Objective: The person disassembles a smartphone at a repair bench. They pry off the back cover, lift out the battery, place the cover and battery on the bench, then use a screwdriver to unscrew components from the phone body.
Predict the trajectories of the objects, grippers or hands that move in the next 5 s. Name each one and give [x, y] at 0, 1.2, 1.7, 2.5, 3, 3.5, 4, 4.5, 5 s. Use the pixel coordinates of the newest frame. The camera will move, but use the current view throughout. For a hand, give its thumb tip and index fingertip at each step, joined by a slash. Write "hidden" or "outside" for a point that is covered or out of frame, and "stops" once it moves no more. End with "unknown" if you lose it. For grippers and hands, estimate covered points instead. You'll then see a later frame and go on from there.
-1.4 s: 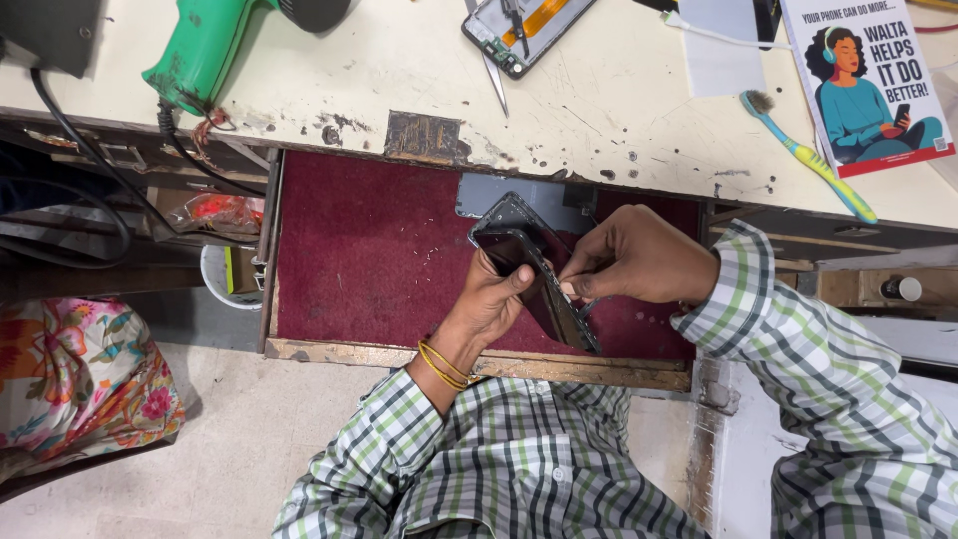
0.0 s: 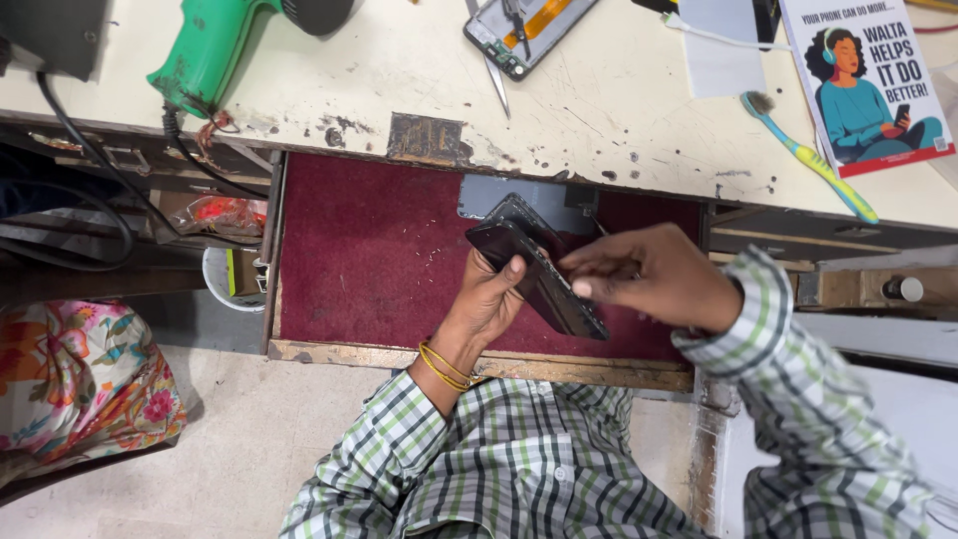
smartphone body with exposed battery: [536, 284] [512, 261] [519, 264] [435, 324] [519, 286] [419, 276] [334, 314] [321, 322] [330, 320]
dark plastic phone midframe: [542, 258] [526, 265] [532, 267] [536, 262] [613, 265] [623, 272] [575, 252] [582, 248] [582, 248]
left hand: [519, 260]/[527, 241] [500, 262]/[513, 185] [484, 266]/[492, 212] [378, 311]/[380, 269] [470, 269]/[474, 233] [358, 280]/[347, 237] [258, 332]/[243, 290] [247, 346]/[232, 304] [259, 340]/[243, 297]
right hand: [584, 291]/[572, 266] [542, 326]/[567, 274] [542, 335]/[586, 263] [548, 324]/[589, 245] [635, 333]/[683, 253] [645, 342]/[692, 262] [569, 313]/[583, 277] [520, 301]/[525, 282] [518, 280]/[508, 266]

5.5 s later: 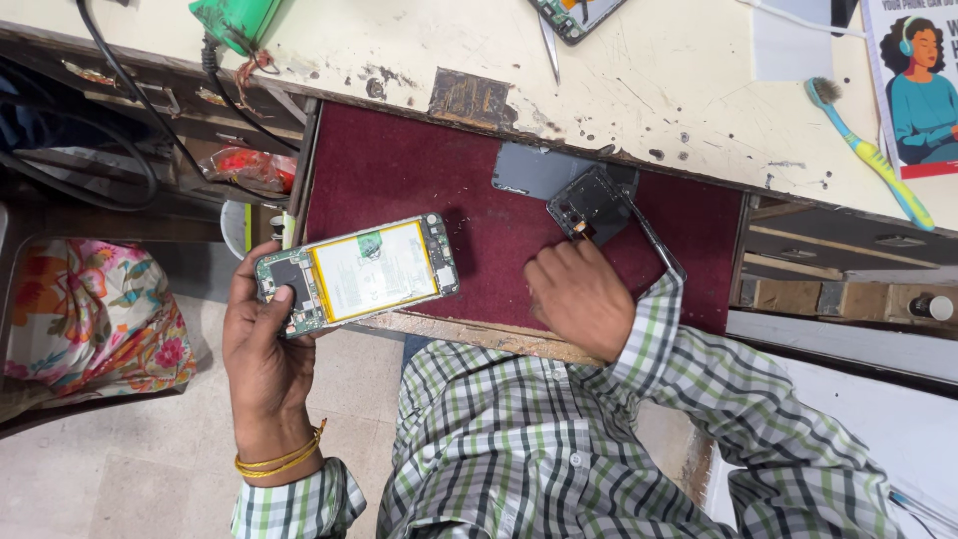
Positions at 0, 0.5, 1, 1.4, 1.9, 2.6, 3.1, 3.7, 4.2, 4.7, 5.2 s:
smartphone body with exposed battery: [359, 274] [356, 281] [451, 286] [544, 279] [561, 271] [571, 275] stops
dark plastic phone midframe: [615, 234] [615, 234] [609, 242] [660, 255] [638, 256] [566, 272] stops
left hand: [285, 287]/[273, 243] [284, 293]/[271, 250] [389, 281]/[387, 240] [492, 264]/[497, 232] [514, 299]/[514, 204] [504, 300]/[489, 256] [508, 341]/[504, 290] [516, 356]/[503, 293] [518, 355]/[506, 294] [510, 344]/[504, 298] [492, 352]/[506, 298]
right hand: [542, 292]/[545, 282] [494, 228]/[496, 210] [602, 301]/[660, 221] [669, 315]/[730, 233] [654, 328]/[713, 236] [595, 330]/[630, 240] [585, 332]/[620, 240] [579, 333]/[614, 241] [579, 334]/[613, 241] [581, 334]/[617, 240] [586, 332]/[617, 239]

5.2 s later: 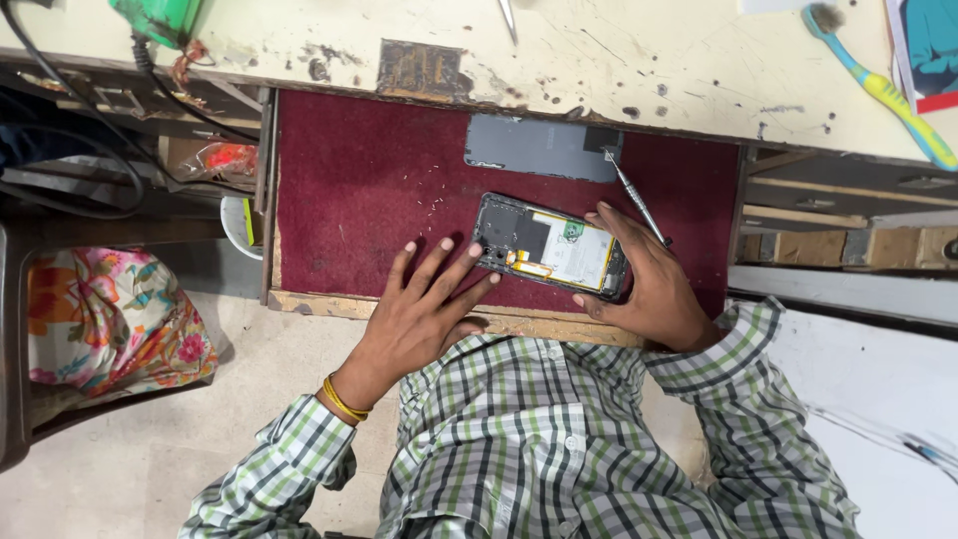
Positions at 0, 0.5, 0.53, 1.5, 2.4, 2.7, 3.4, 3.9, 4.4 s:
smartphone body with exposed battery: [552, 247] [551, 245] [551, 244] [550, 244] [553, 258] [557, 251] [562, 265] [563, 279] [549, 247]
dark plastic phone midframe: [549, 247] [550, 245] [550, 244] [549, 245] [552, 260] [555, 253] [559, 267] [561, 280] [546, 246]
left hand: [484, 331]/[494, 275] [486, 262]/[484, 206] [487, 263]/[485, 204] [483, 268]/[502, 184] [501, 219]/[507, 224] [486, 220]/[501, 218] [480, 255]/[500, 252] [478, 275]/[498, 271] [471, 237]/[495, 237]
right hand: [579, 304]/[605, 205] [582, 300]/[600, 210] [582, 301]/[601, 211] [584, 304]/[605, 215] [598, 278]/[611, 234] [645, 233]/[630, 221] [656, 232]/[624, 241] [651, 233]/[622, 250] [641, 222]/[614, 246]

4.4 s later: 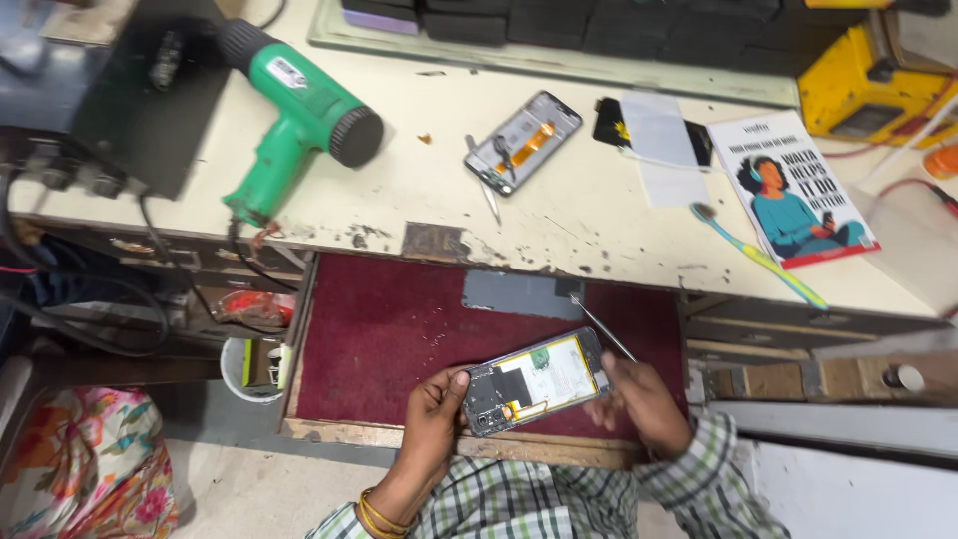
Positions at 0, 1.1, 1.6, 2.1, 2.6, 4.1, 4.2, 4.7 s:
smartphone body with exposed battery: [533, 380] [542, 349] [544, 353] [549, 369] [544, 367] [540, 364] [539, 364] [524, 357]
dark plastic phone midframe: [530, 380] [539, 347] [541, 350] [546, 369] [541, 367] [539, 364] [537, 364] [524, 357]
left hand: [464, 373]/[485, 372] [467, 337]/[491, 330] [493, 349]/[502, 335] [511, 369]/[500, 334] [514, 369]/[494, 344] [497, 354]/[487, 342] [496, 354]/[486, 342] [475, 348]/[467, 338]
right hand: [609, 358]/[589, 380] [585, 389]/[577, 407] [587, 417]/[577, 432] [622, 404]/[620, 438] [552, 386]/[557, 356] [560, 375]/[558, 352] [558, 376]/[558, 352] [574, 374]/[572, 351]

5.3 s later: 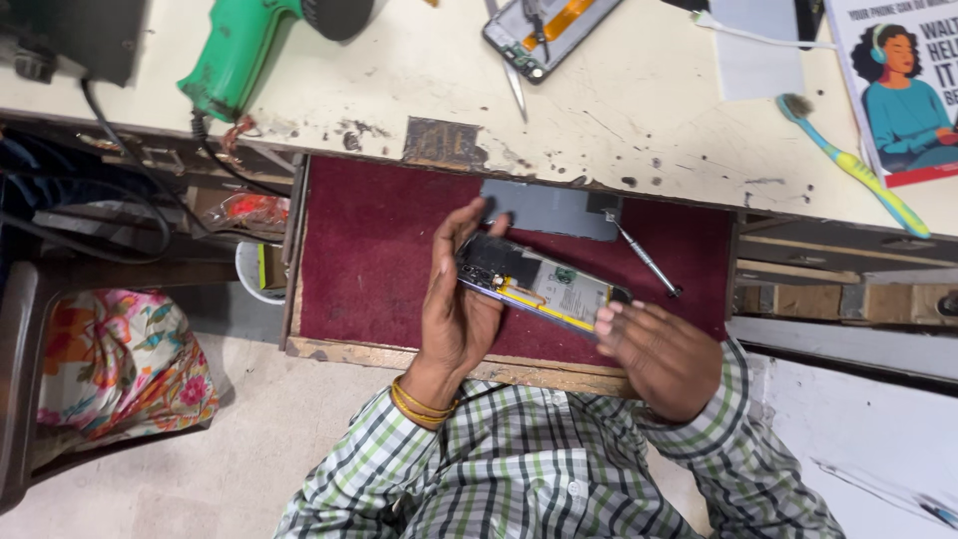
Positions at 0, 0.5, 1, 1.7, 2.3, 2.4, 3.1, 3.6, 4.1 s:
smartphone body with exposed battery: [542, 287] [550, 298] [563, 302] [552, 301] [554, 297] [556, 294] [550, 301] [560, 294] [565, 294]
dark plastic phone midframe: [539, 287] [547, 297] [561, 299] [551, 298] [552, 294] [555, 292] [548, 301] [557, 294] [562, 294]
left hand: [446, 260]/[466, 215] [474, 249]/[496, 209] [526, 288]/[532, 279] [514, 292]/[518, 282] [497, 284]/[512, 272] [464, 265]/[506, 266] [482, 260]/[509, 256] [523, 325]/[525, 242] [451, 251]/[446, 215]
right hand: [597, 344]/[597, 321] [607, 286]/[580, 282] [595, 311]/[589, 292] [598, 310]/[588, 294] [631, 301]/[611, 288] [635, 297]/[613, 284] [568, 348]/[576, 264] [582, 336]/[595, 254] [649, 269]/[658, 249]

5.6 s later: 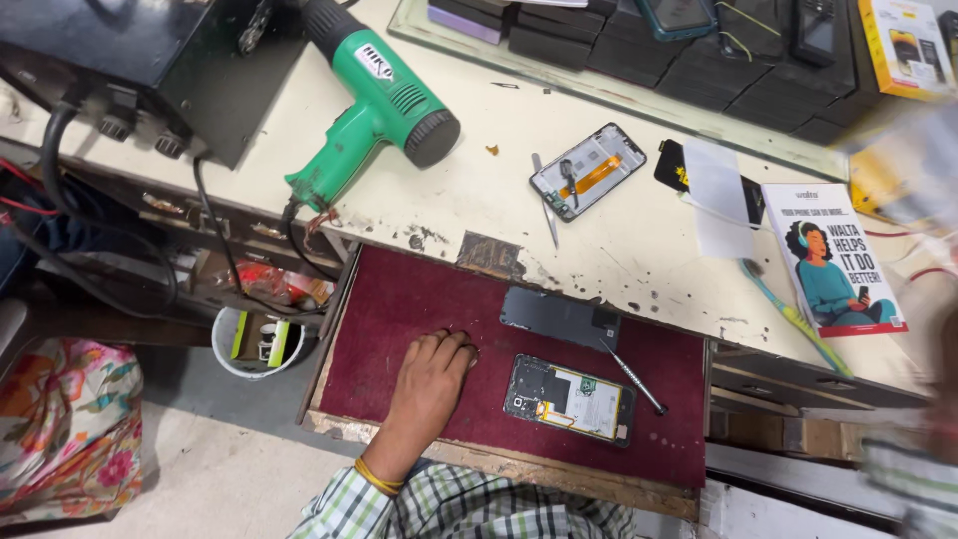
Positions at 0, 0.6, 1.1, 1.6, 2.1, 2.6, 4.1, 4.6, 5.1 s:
silver precision screwdriver: [636, 382] [636, 382] [636, 382] [652, 370] [678, 372] [639, 362] [611, 375] [611, 369] [593, 361]
left hand: [466, 366]/[471, 350] [474, 362]/[473, 348] [463, 361]/[467, 348] [455, 366]/[458, 356] [466, 353]/[460, 344] [464, 357]/[459, 350] [525, 358]/[531, 372] [525, 358]/[539, 363] [522, 390]/[526, 360]

